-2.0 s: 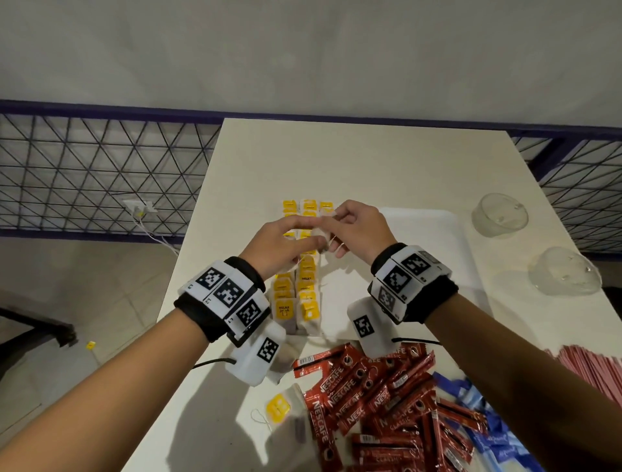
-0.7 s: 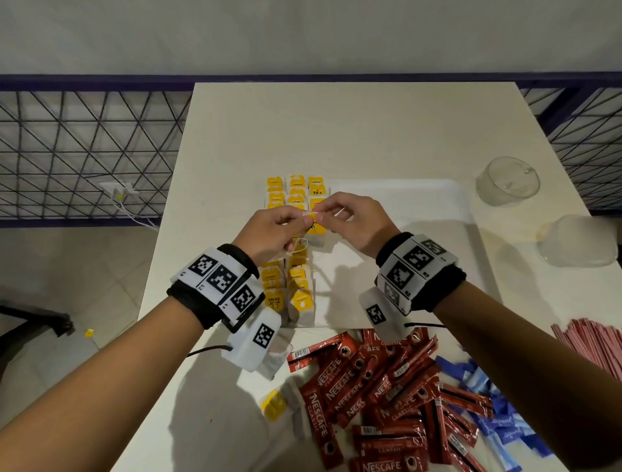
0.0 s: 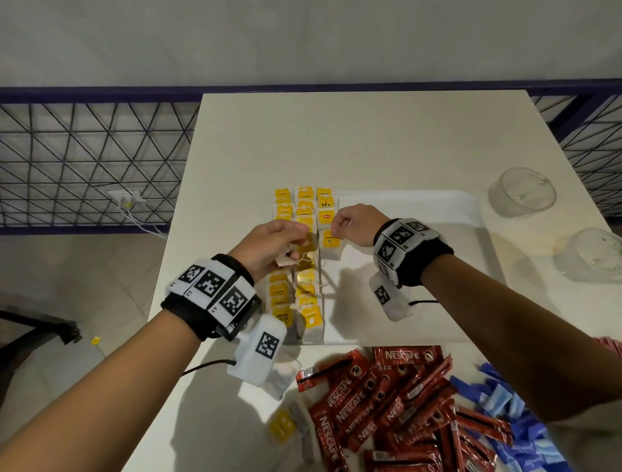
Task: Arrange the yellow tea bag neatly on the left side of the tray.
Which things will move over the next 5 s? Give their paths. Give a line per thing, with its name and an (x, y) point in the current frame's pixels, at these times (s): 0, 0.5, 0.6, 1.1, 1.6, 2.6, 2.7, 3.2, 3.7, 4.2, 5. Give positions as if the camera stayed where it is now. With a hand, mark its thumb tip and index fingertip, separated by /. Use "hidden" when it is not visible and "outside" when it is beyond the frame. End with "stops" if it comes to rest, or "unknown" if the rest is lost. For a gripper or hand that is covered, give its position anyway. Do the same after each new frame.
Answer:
yellow-tagged tea bag: (331, 242) (327, 230) (327, 231) hidden hidden (327, 227) stops
yellow-tagged tea bag: (287, 257) (282, 252) (285, 251) (311, 237) (322, 243) (346, 258) (346, 254) (328, 244) (329, 241) (328, 232) (329, 243)
left hand: (307, 228)/(310, 229) (296, 230)/(300, 228) (298, 231)/(302, 226) (302, 238)/(313, 222) (319, 238)/(320, 238) (344, 261)/(347, 253) (360, 261)/(352, 248) (333, 238)/(328, 233) (310, 233)/(315, 227) (279, 237)/(290, 235) (279, 241)/(286, 238)
right hand: (334, 228)/(330, 231) (330, 215)/(328, 218) (327, 216)/(330, 214) (312, 225)/(316, 228) (324, 242)/(329, 232) (342, 230)/(338, 232) (337, 234)/(334, 239) (340, 240)/(332, 231) (333, 232)/(333, 229) (330, 224)/(334, 224) (326, 252)/(342, 246)

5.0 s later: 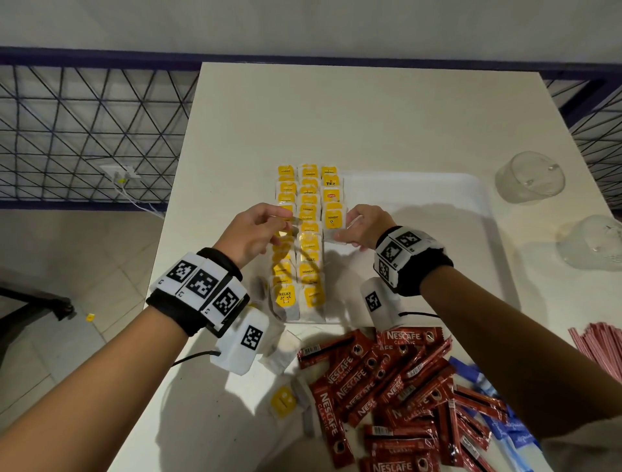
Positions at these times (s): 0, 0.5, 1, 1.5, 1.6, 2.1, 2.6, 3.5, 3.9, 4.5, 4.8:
yellow-tagged tea bag: (333, 223) (332, 219) (334, 233) (336, 239) (335, 240) (332, 228) (332, 225) stops
yellow-tagged tea bag: (282, 352) (282, 352) (282, 352) (282, 352) (282, 352) (282, 352) (282, 352) (277, 352) (284, 341) (312, 339) (314, 326)
yellow-tagged tea bag: hidden hidden hidden hidden hidden hidden hidden (259, 302) (258, 344) (249, 374) (262, 346)
left hand: (283, 218)/(292, 215) (308, 205)/(318, 203) (323, 212)/(328, 209) (336, 224)/(338, 221) (341, 226)/(338, 222) (328, 212)/(327, 210) (288, 210)/(292, 205) (258, 346)/(260, 296) (240, 350)/(266, 324) (291, 353)/(284, 370) (301, 324)/(294, 333)
right hand: (330, 232)/(347, 226) (334, 218)/(342, 215) (351, 236)/(346, 236) (344, 241)/(347, 238) (347, 239)/(347, 237) (340, 229)/(340, 228) (330, 220)/(343, 228) (275, 360)/(269, 332) (278, 363)/(276, 344) (307, 347)/(308, 334) (309, 324)/(318, 320)

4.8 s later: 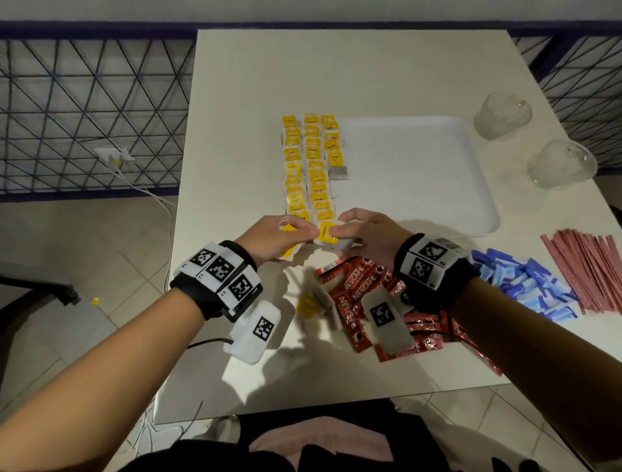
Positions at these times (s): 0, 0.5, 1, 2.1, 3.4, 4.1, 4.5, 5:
yellow-tagged tea bag: (330, 235) (333, 210) (337, 189) (338, 172) (350, 153) stops
yellow-tagged tea bag: (289, 249) (291, 223) (310, 214) (300, 202) (316, 197) (330, 166) (333, 171) (340, 173)
left hand: (320, 229)/(316, 235) (322, 203)/(321, 213) (335, 198)/(333, 206) (315, 171)/(322, 180) (331, 149)/(345, 171) (337, 166)/(331, 174) (331, 170)/(327, 168) (340, 164)/(335, 170)
right hand: (327, 231)/(334, 226) (330, 208)/(330, 208) (332, 186)/(339, 181) (334, 163)/(336, 163) (317, 185)/(320, 184) (334, 167)/(339, 174) (343, 165)/(345, 159) (353, 173)/(351, 183)

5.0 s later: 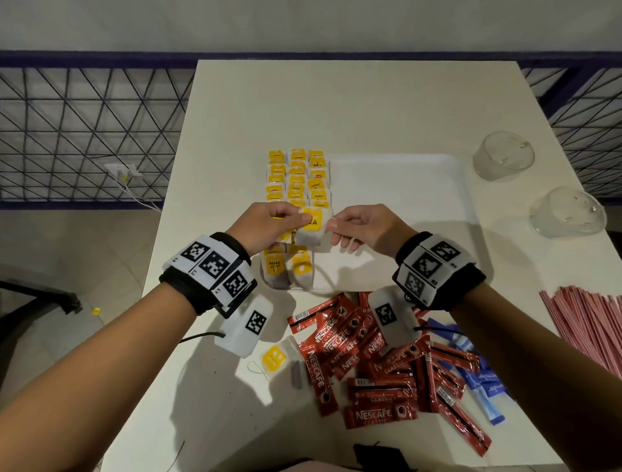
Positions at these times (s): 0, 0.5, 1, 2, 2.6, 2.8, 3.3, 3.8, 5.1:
yellow-tagged tea bag: (312, 223) (317, 243) (309, 254) (321, 239) (320, 223) (320, 226) (321, 238) (321, 223) hidden
yellow-tagged tea bag: hidden hidden hidden hidden (268, 238) (269, 240) hidden hidden (306, 248)
left hand: (313, 213)/(306, 220) (319, 236)/(314, 241) (314, 246)/(305, 254) (308, 220)/(309, 221) (287, 214)/(291, 216) (288, 217)/(293, 215) (297, 222)/(304, 218) (294, 224)/(300, 220) (303, 236)/(314, 224)
right hand: (326, 223)/(324, 232) (329, 214)/(320, 213) (329, 229)/(327, 241) (321, 238)/(327, 239) (318, 221)/(329, 224) (321, 228)/(331, 229) (327, 241)/(340, 243) (321, 224)/(329, 228) (311, 234)/(304, 222)

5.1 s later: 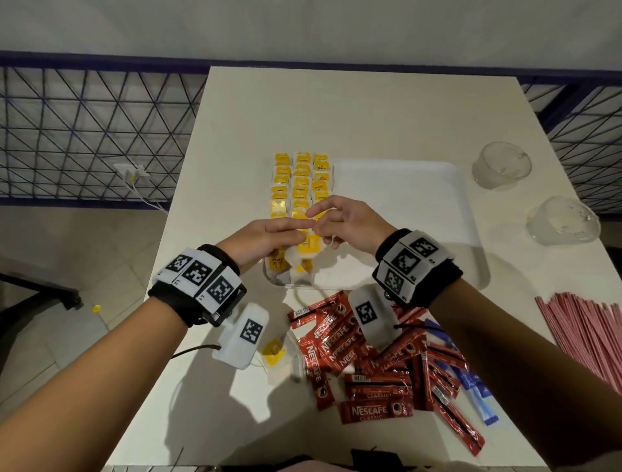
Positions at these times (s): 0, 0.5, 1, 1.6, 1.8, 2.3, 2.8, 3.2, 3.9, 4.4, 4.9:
yellow-tagged tea bag: (309, 244) (306, 245) (322, 251) (321, 237) (322, 238) (324, 230) stops
yellow-tagged tea bag: (295, 365) (295, 365) (295, 365) (295, 365) (295, 365) (295, 365) (295, 365) (295, 365) hidden hidden (294, 246)
yellow-tagged tea bag: (274, 351) (274, 351) (274, 351) (274, 351) (274, 351) (274, 351) (274, 351) (274, 351) (277, 341) (275, 312) (273, 276)
left hand: (306, 233)/(317, 222) (311, 247)/(309, 243) (321, 253)/(321, 244) (320, 237)/(314, 224) (327, 245)/(319, 233) (325, 237)/(314, 228) (326, 237)/(312, 213) (325, 234)/(313, 212) (278, 343)/(271, 323) (254, 314)/(232, 309) (292, 259)/(292, 264)
right hand: (314, 230)/(308, 218) (318, 240)/(321, 251) (318, 228)/(325, 239) (341, 242)/(331, 232) (329, 241)/(332, 243) (327, 229)/(333, 229) (334, 226)/(332, 220) (333, 224)/(340, 220) (287, 365)/(273, 352) (269, 345)/(274, 339) (305, 242)/(300, 228)

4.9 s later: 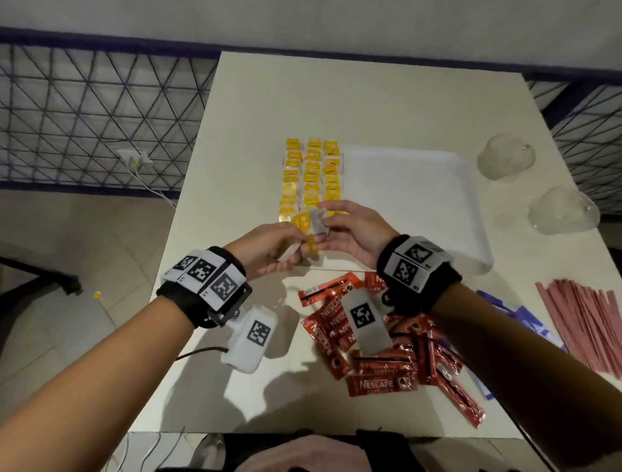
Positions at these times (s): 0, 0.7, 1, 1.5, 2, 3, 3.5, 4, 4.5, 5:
yellow-tagged tea bag: (310, 222) (335, 242) (339, 239) (342, 233) (338, 228) (334, 225) stops
yellow-tagged tea bag: (289, 251) hidden hidden hidden hidden (283, 233) (294, 234) (332, 229) (338, 242) (340, 235)
left hand: (306, 236)/(307, 240) (325, 226)/(323, 249) (332, 246)/(333, 264) (337, 246)/(324, 266) (309, 242)/(313, 250) (289, 232)/(300, 235) (292, 237)/(294, 243) (329, 233)/(330, 245) (319, 236)/(323, 232) (336, 242)/(329, 216)
right hand: (320, 220)/(315, 206) (336, 243)/(338, 243) (338, 236)/(340, 235) (338, 235)/(344, 229) (331, 224)/(342, 215) (343, 213)/(346, 211) (344, 207)/(345, 202) (334, 226)/(339, 226) (340, 241)/(341, 243) (337, 233)/(345, 229)

